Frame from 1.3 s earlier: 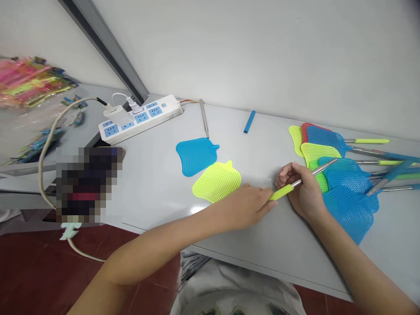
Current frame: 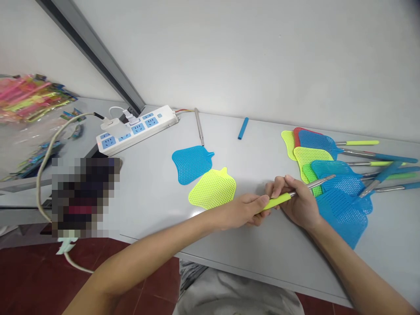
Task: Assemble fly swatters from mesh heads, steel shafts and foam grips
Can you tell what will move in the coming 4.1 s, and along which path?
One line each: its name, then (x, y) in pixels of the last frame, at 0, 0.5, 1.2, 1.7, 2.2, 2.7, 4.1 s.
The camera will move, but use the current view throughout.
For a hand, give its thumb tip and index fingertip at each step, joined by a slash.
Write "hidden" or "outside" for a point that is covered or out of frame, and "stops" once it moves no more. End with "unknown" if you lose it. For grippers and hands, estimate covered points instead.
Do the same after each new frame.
steel shaft with yellow-green foam grip: (295, 193) (295, 195) (293, 192) (291, 192) (290, 191) (289, 192) (286, 193)
left hand: (272, 195)/(266, 217) (271, 195)/(265, 217) (272, 193)/(265, 215) (271, 193)/(267, 214) (273, 195)/(268, 217) (274, 199)/(267, 221) (279, 217)/(264, 227)
right hand: (285, 176)/(279, 199) (286, 177)/(275, 201) (282, 175)/(271, 196) (280, 174)/(269, 191) (279, 174)/(270, 189) (278, 175)/(268, 189) (275, 177)/(267, 189)

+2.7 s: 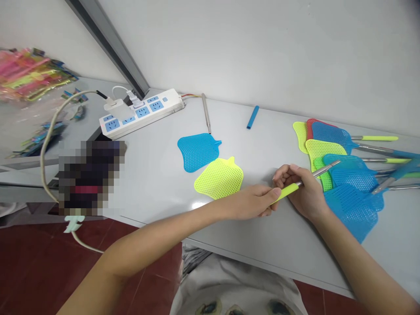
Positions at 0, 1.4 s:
left hand: (285, 190)/(275, 211) (289, 208)/(272, 217)

